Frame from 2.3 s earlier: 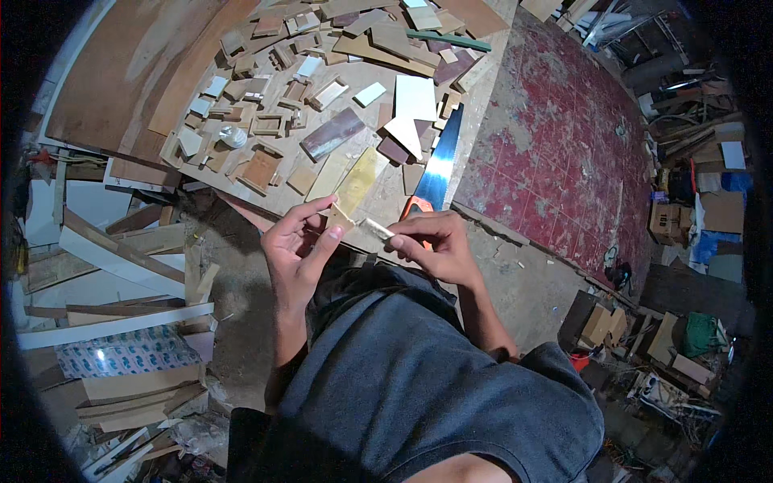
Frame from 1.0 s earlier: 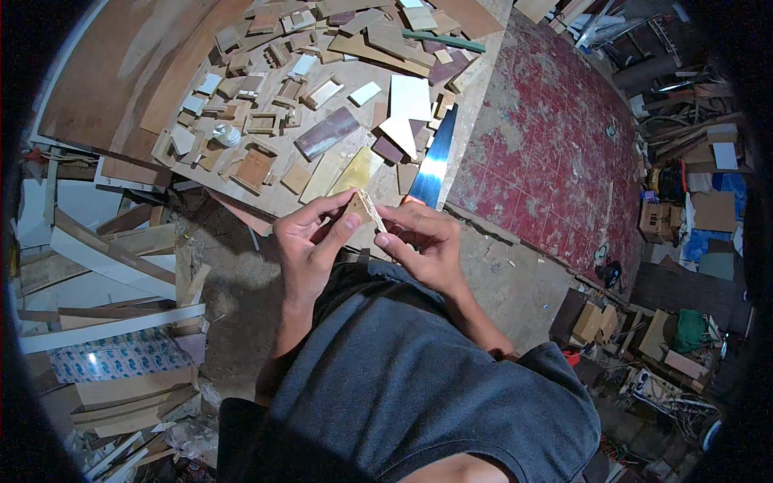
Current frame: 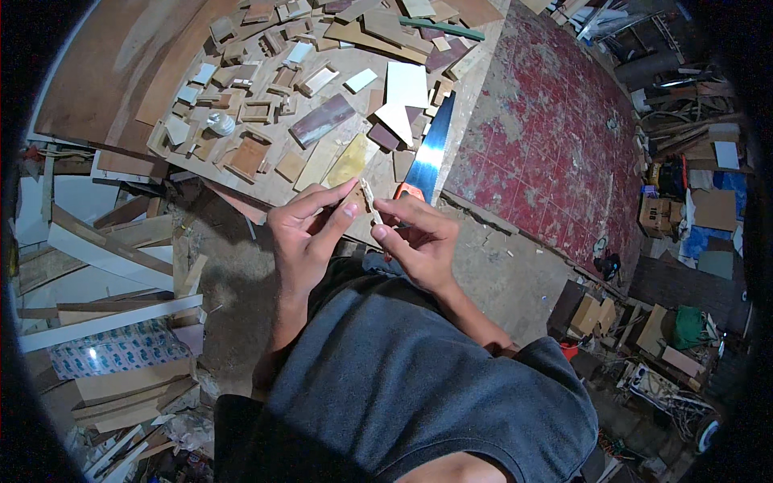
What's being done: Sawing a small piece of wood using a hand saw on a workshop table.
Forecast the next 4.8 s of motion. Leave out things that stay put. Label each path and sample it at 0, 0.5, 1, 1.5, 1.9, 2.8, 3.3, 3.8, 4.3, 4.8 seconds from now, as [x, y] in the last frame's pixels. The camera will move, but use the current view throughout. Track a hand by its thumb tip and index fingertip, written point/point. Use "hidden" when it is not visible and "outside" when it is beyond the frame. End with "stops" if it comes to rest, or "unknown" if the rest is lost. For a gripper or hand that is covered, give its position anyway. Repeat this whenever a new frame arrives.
small triangular plywood piece: [358, 197] [366, 187] [380, 176] [387, 174] [389, 178] [380, 182] [385, 182] [388, 197] [397, 219] [417, 226]
thin pale wood strip: [372, 208] [381, 196] [394, 184] [400, 183] [400, 201] [392, 187] [395, 186] [397, 202] [402, 217] [422, 226]
left hand: [351, 205]/[353, 179] [359, 192]/[359, 169] [366, 180]/[374, 159] [371, 184]/[384, 158] [376, 187]/[383, 161] [370, 188]/[376, 164] [373, 192]/[377, 166] [373, 206]/[378, 183] [392, 227]/[391, 218] [405, 234]/[408, 229]
right hand: [375, 232]/[376, 202] [380, 220]/[380, 191] [393, 204]/[394, 180] [403, 198]/[397, 179] [404, 199]/[396, 180] [396, 204]/[393, 183] [388, 222]/[396, 198] [388, 230]/[398, 206] [393, 234]/[401, 224] [392, 240]/[410, 232]

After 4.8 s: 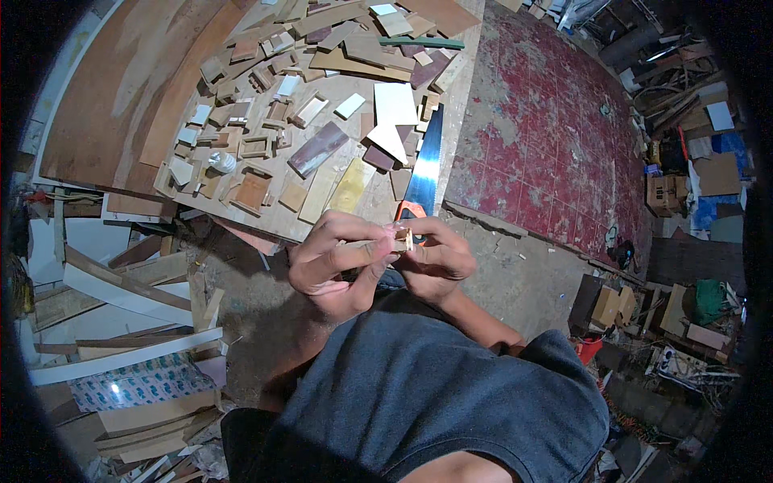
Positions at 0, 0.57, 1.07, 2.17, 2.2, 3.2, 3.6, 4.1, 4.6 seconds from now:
small triangular plywood piece: [400, 242] [371, 206] [369, 200] [375, 216] [374, 216] [359, 221] [367, 208] [359, 209] [364, 239]
thin pale wood strip: [409, 240] [382, 224] [381, 223] [393, 235] [392, 236] [383, 225] [387, 209] [374, 214] [366, 219]
left hand: [392, 250]/[390, 245] [353, 212]/[364, 190] [360, 213]/[370, 180] [372, 225]/[374, 197] [372, 226]/[373, 197] [367, 231]/[360, 198] [371, 221]/[365, 189] [356, 213]/[352, 190] [360, 243]/[353, 226]
right hand: [383, 257]/[397, 247] [375, 239]/[385, 214] [389, 220]/[388, 201] [397, 229]/[394, 213] [396, 231]/[394, 214] [381, 240]/[385, 209] [388, 227]/[391, 196] [378, 220]/[382, 207] [413, 247]/[415, 232]

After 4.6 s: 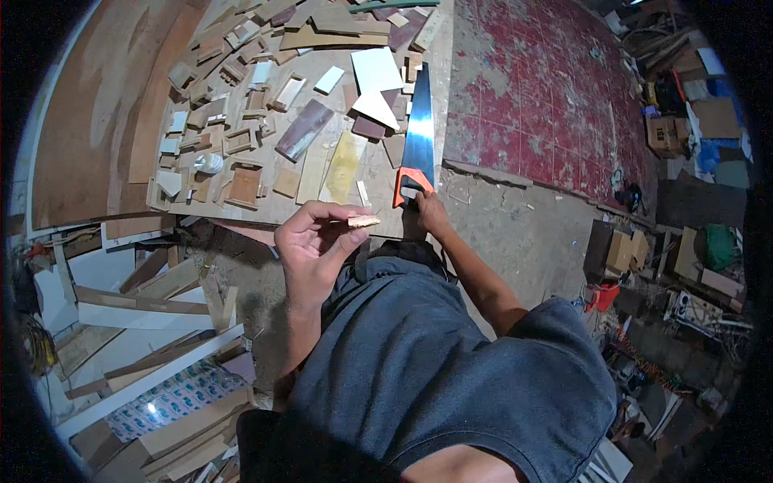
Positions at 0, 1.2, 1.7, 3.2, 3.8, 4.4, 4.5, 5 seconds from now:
small triangular plywood piece: [362, 222] [467, 231] [464, 221] [432, 196] stops
hand saw with orange handle: [418, 142] [630, 209] [614, 213] [517, 184] [538, 182] [515, 161] [515, 160] [522, 164]
left hand: [359, 227]/[349, 210] [466, 240]/[472, 225] [465, 223]/[464, 214] [429, 197]/[432, 193] [423, 197]/[432, 192] stops
right hand: [418, 213]/[417, 198] [488, 243]/[483, 234] [505, 243]/[499, 244] [430, 239]/[437, 256] [443, 225]/[441, 242] [446, 213]/[440, 229] [449, 219]/[442, 236] [448, 224]/[443, 243]

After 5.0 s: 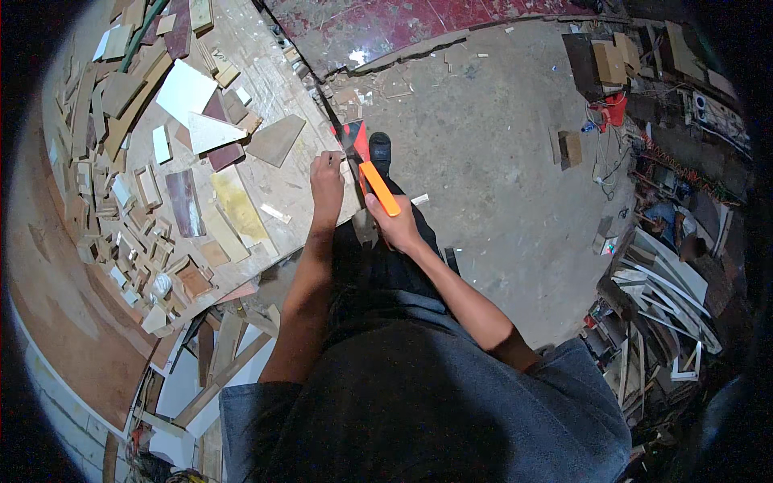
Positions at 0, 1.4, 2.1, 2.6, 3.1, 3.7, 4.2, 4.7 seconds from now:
right hand: [367, 198]/[377, 218] [366, 201]/[378, 218] [366, 201]/[376, 219] [362, 193]/[370, 209] [371, 212]/[382, 231] [361, 197]/[372, 216] [369, 201]/[377, 220] [360, 181]/[370, 201]

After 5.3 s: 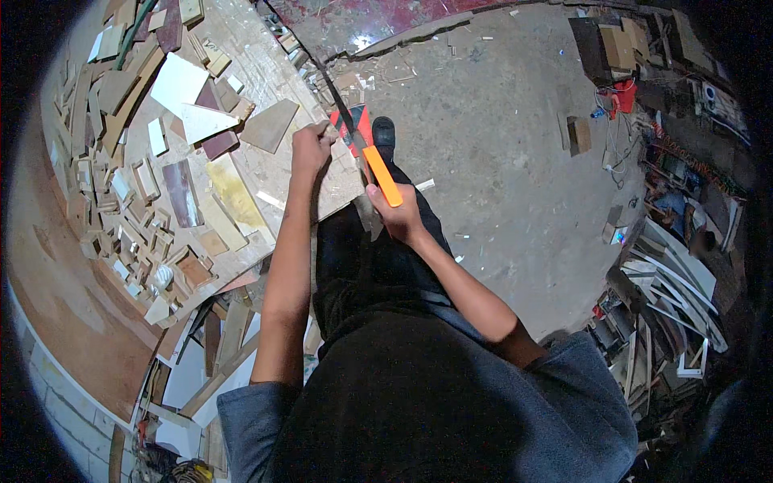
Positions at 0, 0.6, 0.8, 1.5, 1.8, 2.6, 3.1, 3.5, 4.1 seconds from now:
hand saw with orange handle: [355, 134] [340, 126] [341, 128] [336, 121] [347, 121] [345, 117] [328, 119] stops
right hand: [367, 188]/[379, 206] [354, 168]/[365, 187] [358, 169]/[367, 188] [348, 153]/[355, 169] [358, 162]/[367, 182] [346, 131]/[357, 149] [333, 129]/[345, 145] [326, 116]/[339, 131] [333, 125]/[342, 136]

